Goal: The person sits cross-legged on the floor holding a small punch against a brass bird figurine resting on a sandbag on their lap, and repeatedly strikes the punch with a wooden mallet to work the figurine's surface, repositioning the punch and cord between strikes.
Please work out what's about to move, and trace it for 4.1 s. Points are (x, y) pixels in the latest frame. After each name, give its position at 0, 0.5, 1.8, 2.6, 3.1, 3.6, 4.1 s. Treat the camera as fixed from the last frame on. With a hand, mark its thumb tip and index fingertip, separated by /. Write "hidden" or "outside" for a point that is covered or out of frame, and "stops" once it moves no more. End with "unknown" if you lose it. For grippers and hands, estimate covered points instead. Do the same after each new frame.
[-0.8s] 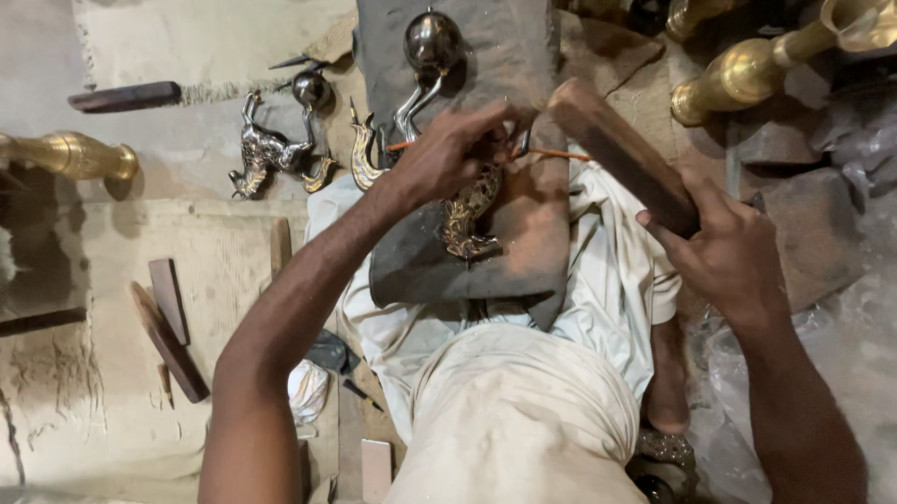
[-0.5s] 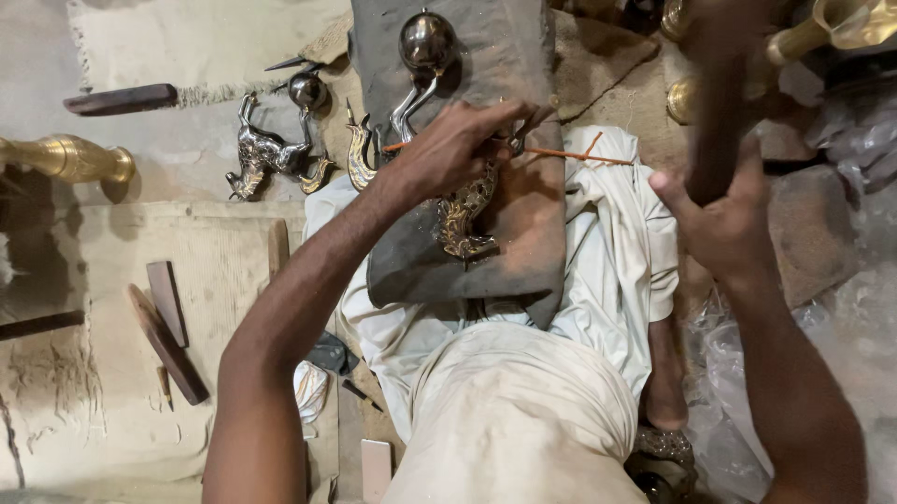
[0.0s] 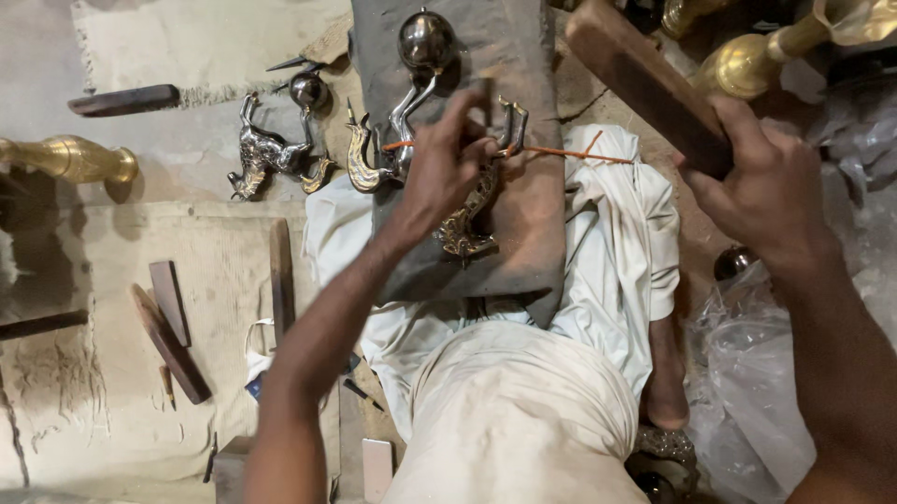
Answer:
long wooden mallet stick: (659, 95) (614, 24) (604, 33) (658, 6) (592, 36) (589, 43) (593, 59)
small metal punch: (481, 109) (477, 107) (463, 90) (477, 91) (471, 88) (475, 87) (463, 85)
left hand: (487, 140)/(493, 100) (485, 144)/(473, 99) (472, 128)/(460, 89) (478, 129)/(476, 84) (473, 131)/(468, 91) (477, 127)/(475, 82) (462, 127)/(458, 84)
right hand: (679, 167)/(704, 104) (681, 86)/(673, 22) (652, 58)/(645, 15) (642, 51)/outside (637, 76)/(629, 28) (648, 82)/(638, 29) (649, 105)/(646, 62)

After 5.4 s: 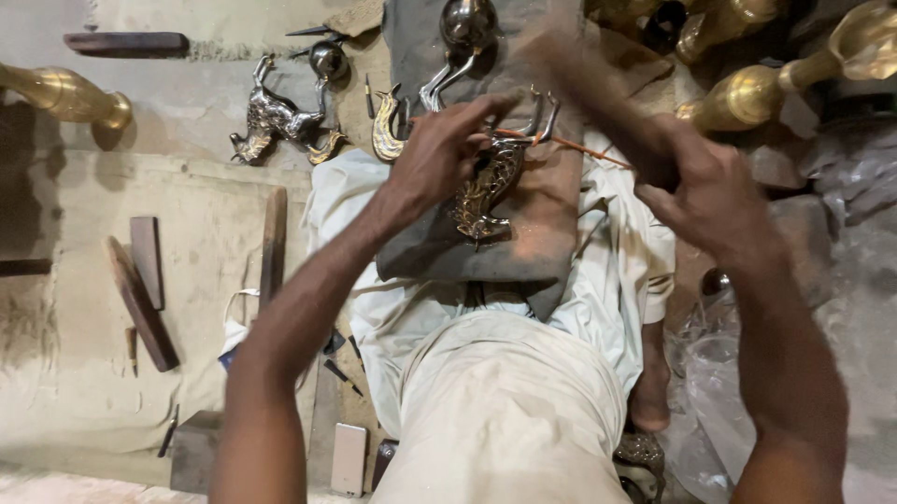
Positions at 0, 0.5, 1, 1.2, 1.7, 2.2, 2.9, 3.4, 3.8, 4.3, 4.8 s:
long wooden mallet stick: (617, 112) (605, 124) (565, 122) (578, 100) (636, 167) (629, 191) (656, 187) (612, 160) (609, 92) (501, 128) (572, 78)
small metal punch: (496, 115) (477, 122) (459, 129) (451, 132) (529, 134) (538, 148) (536, 147) (525, 134) (475, 127) (461, 130) (449, 133)
left hand: (478, 141)/(504, 104) (465, 147)/(439, 131) (462, 145)/(440, 126) (466, 138)/(454, 107) (507, 137)/(519, 133) (500, 146)/(528, 146) (488, 147)/(532, 140) (492, 149)/(518, 133) (462, 150)/(482, 108) (454, 162)/(439, 151) (466, 138)/(440, 107)
right hand: (637, 171)/(659, 123) (619, 119)/(561, 72) (604, 113)/(557, 68) (628, 123)/(614, 69) (621, 207)/(657, 177) (611, 210)/(641, 181) (618, 214)/(649, 187) (621, 194)/(653, 159) (634, 147)/(644, 98) (565, 117)/(534, 72) (582, 71)/(555, 25)

